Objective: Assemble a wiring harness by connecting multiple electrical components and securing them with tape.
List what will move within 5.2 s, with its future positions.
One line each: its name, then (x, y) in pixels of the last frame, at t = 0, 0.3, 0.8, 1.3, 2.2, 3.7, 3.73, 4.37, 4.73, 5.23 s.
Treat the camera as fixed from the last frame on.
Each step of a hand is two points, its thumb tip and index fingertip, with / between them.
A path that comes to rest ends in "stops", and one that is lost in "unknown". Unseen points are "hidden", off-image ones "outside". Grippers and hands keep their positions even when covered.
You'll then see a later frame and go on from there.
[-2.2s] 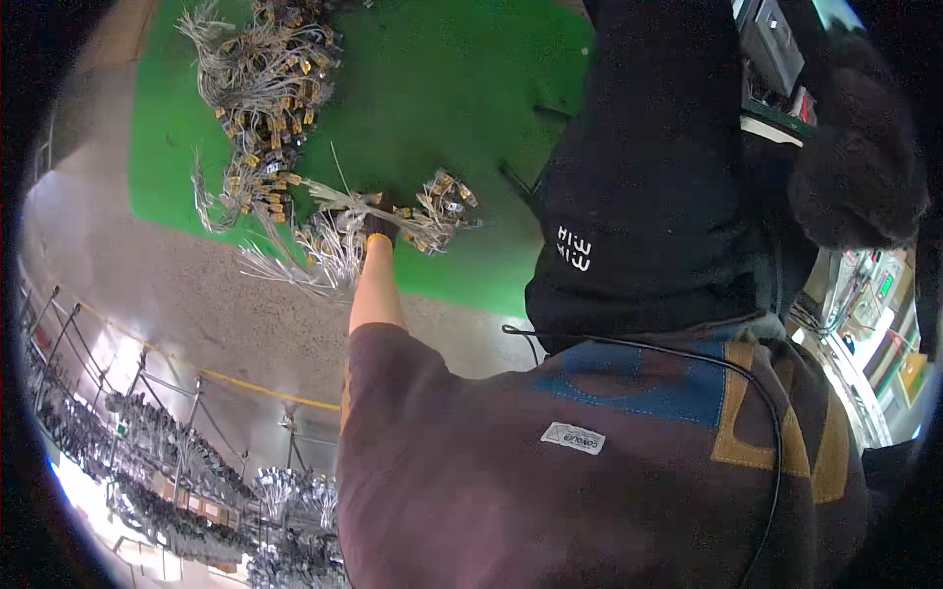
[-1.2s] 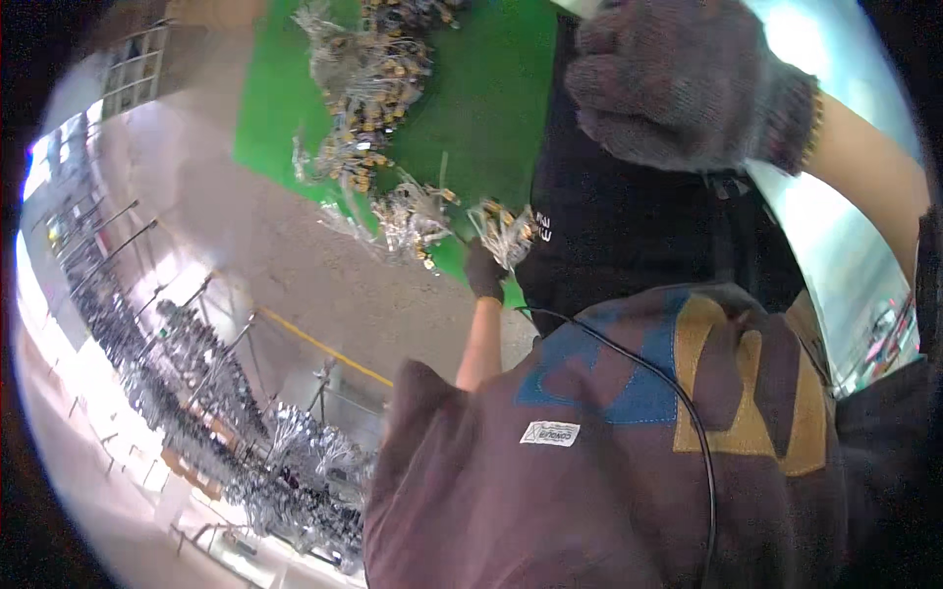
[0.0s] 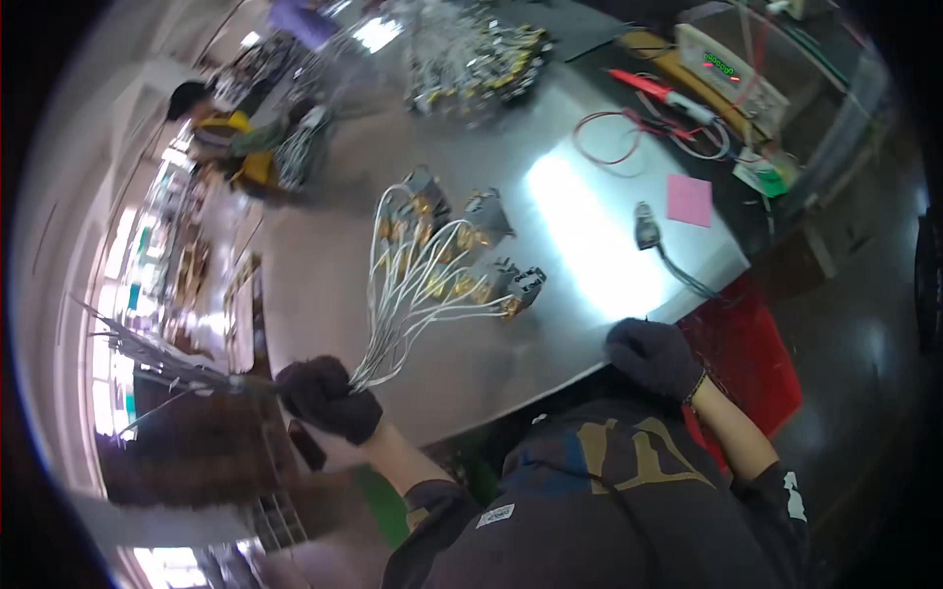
bundle of gray switches with white wires: (405, 317) (473, 257) (446, 263) (443, 267) (441, 274) (440, 285) stops
left hand: (296, 372)/(318, 379) (396, 258)/(409, 272) (386, 252)/(393, 256) (381, 258)/(391, 260) (380, 261)/(390, 264) (384, 271)/(390, 276) (383, 271)/(389, 276) (380, 270)/(391, 271) (376, 264)/(389, 268) (373, 258)/(389, 264)
right hand: (606, 357)/(610, 344) (564, 337)/(574, 292) (503, 343)/(501, 310) (494, 316)/(510, 294) (446, 365)/(435, 336) (460, 374)/(465, 350) (458, 375)/(462, 351) (468, 349)/(465, 332) (488, 361)/(488, 345) (481, 360)/(479, 341)

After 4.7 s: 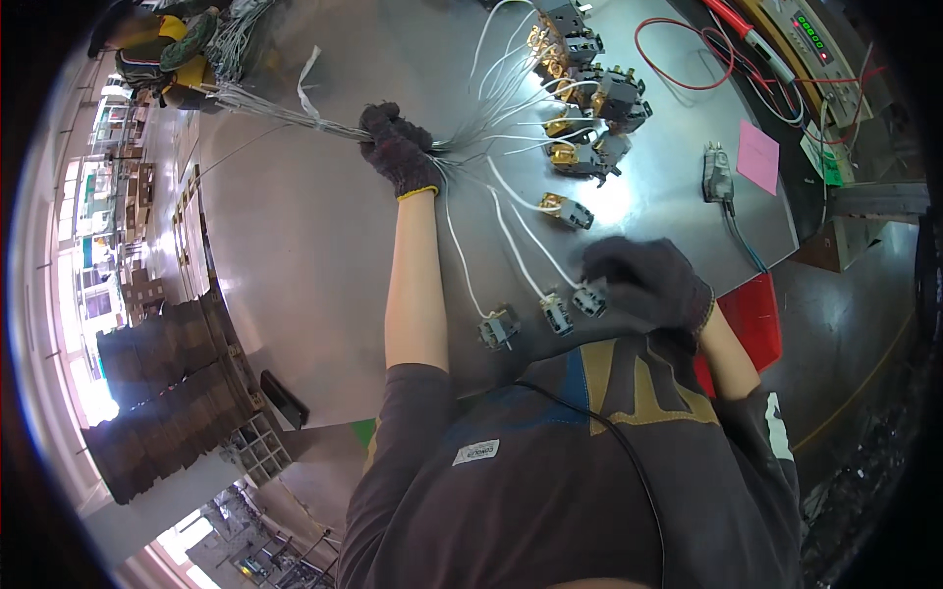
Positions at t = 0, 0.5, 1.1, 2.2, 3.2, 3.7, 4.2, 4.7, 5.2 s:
bundle of gray switches with white wires: (486, 147) (483, 149) (478, 152) (477, 159) (481, 166) (481, 169) (471, 172) (470, 169) (477, 171)
right hand: (606, 289)/(602, 259) (577, 281)/(569, 245) (552, 262)/(552, 225) (528, 280)/(525, 233) (561, 240)/(601, 202) (621, 273)/(606, 236) (565, 276)/(559, 229) (552, 278)/(546, 226) (629, 225)/(613, 206)

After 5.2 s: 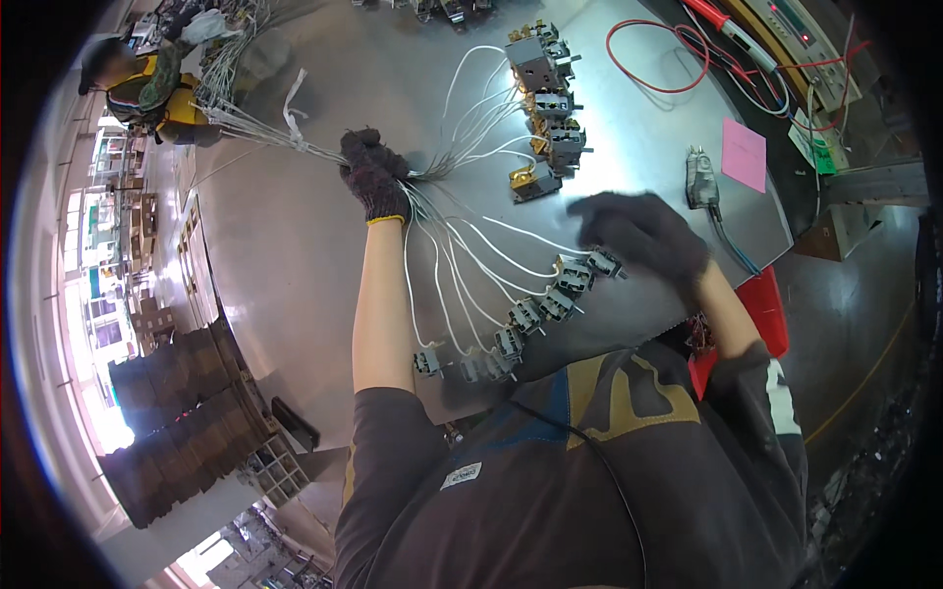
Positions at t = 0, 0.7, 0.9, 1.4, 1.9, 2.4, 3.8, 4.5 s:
left hand: (346, 131)/(374, 138) (352, 127)/(379, 135) (358, 124)/(385, 134) (359, 117)/(386, 129) (351, 123)/(380, 131) (361, 118)/(388, 129) (369, 106)/(396, 117) (362, 107)/(393, 116)
right hand: (601, 245)/(586, 226) (500, 266)/(486, 229) (511, 275)/(502, 257) (583, 250)/(580, 209) (549, 208)/(575, 133) (545, 262)/(551, 202) (578, 229)/(567, 197) (578, 221)/(567, 170)

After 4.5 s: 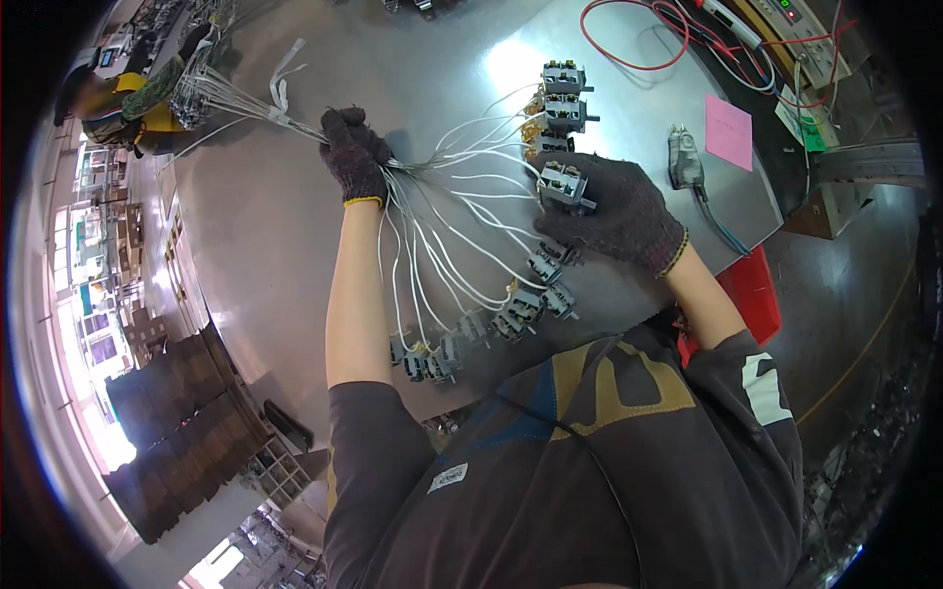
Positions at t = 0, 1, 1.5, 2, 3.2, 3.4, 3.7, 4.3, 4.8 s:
bundle of gray switches with white wires: (439, 194) (430, 204) (415, 197) (410, 194) (434, 211) (447, 208) (436, 206) (415, 207) (429, 196)
left hand: (328, 110)/(360, 117) (335, 104)/(363, 113) (334, 107)/(361, 116) (332, 108)/(362, 117) (339, 98)/(370, 109) (340, 98)/(371, 108) (345, 97)/(371, 109) (352, 93)/(377, 108) (350, 89)/(374, 106)
right hand: (551, 215)/(537, 164) (607, 146)/(605, 67) (559, 128)/(558, 61) (572, 175)/(578, 125) (605, 214)/(600, 196) (576, 222)/(571, 185) (570, 241)/(577, 208) (585, 190)/(569, 121) (521, 193)/(543, 141)

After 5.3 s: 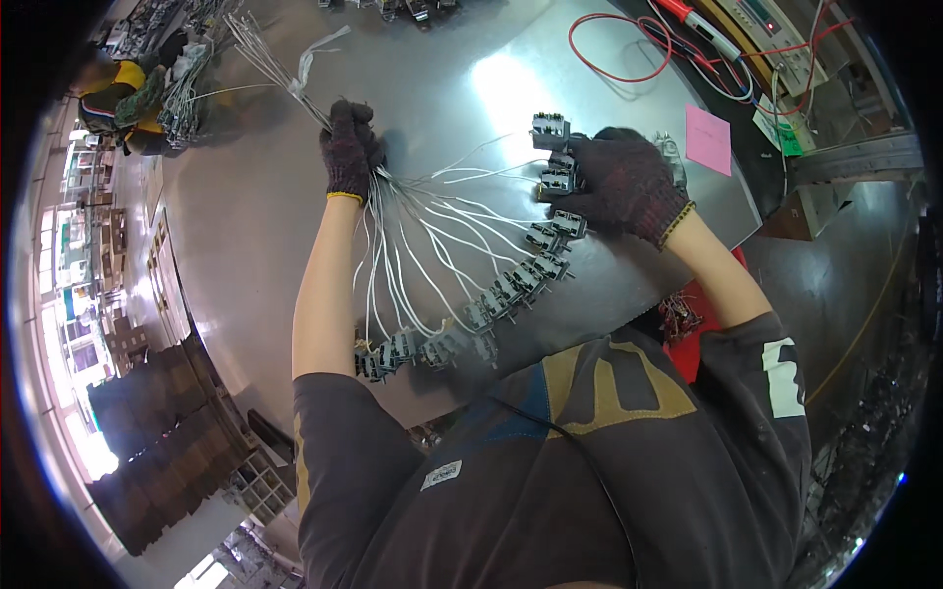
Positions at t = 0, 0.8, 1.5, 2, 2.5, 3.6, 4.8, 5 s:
bundle of gray switches with white wires: (423, 206) (400, 211) (429, 262) (423, 353) (504, 506) (402, 273) stops
tape-wrapped test plug with cable: (670, 158) (670, 158) (670, 158) (670, 158) (670, 158) (670, 158) (643, 189) (639, 164)
left hand: (343, 100)/(364, 115) (334, 103)/(358, 120) (325, 130)/(348, 140) (337, 192)/(304, 186) (332, 267)/(308, 251) (437, 230)/(419, 191) (481, 234)/(479, 179) (483, 223)/(480, 164)
right hand: (562, 205)/(571, 155) (560, 123)/(549, 93) (538, 187)/(521, 143) (601, 436)/(552, 392) (666, 486)/(655, 475) (525, 181)/(513, 157) (633, 202)/(660, 177) (607, 170)/(622, 151)

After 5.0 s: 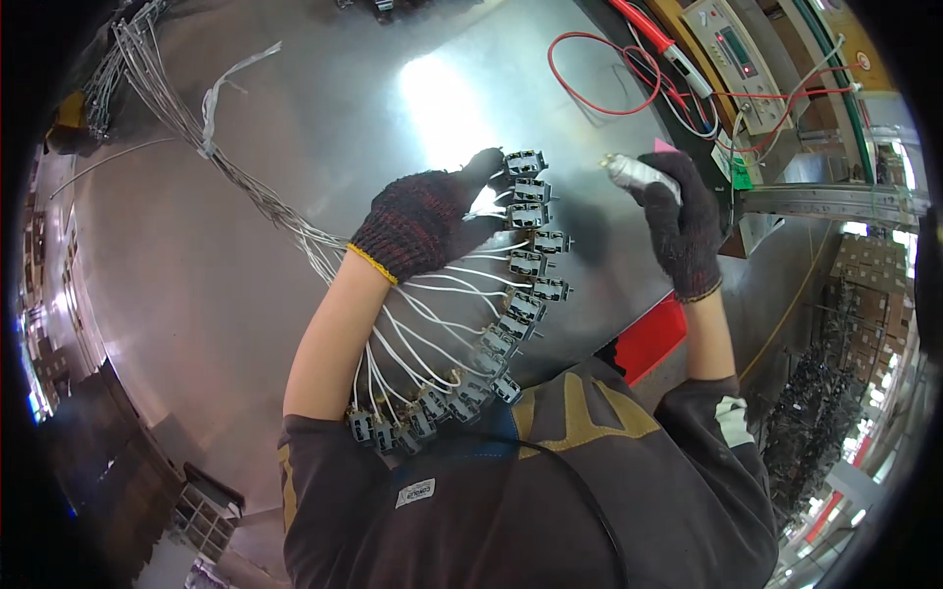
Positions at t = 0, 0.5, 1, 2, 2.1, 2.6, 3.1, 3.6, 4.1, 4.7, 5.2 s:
bundle of gray switches with white wires: (401, 283) (394, 287) (401, 294) (398, 295) (399, 296) (393, 290) (425, 280) (399, 289) stops
tape-wrapped test plug with cable: (641, 175) (582, 156) (586, 160) (592, 192) (597, 191) (573, 201) (619, 196) (604, 218) (599, 217) (593, 221) (615, 244)
left hand: (495, 225)/(489, 160) (501, 231)/(501, 172) (509, 238)/(504, 176) (515, 238)/(504, 177) (515, 234)/(504, 173) (498, 238)/(494, 171) (533, 227)/(532, 161) (516, 232)/(513, 162) (515, 231)/(505, 172) (514, 226)/(513, 155) (509, 224)/(501, 167)
right hand: (640, 183)/(645, 165) (569, 179)/(583, 137) (572, 185)/(589, 139) (574, 219)/(603, 180) (574, 219)/(605, 181) (563, 230)/(590, 187) (611, 219)/(630, 186) (592, 244)/(607, 202) (589, 243)/(602, 198) (586, 246)/(595, 199) (608, 270)/(621, 226)

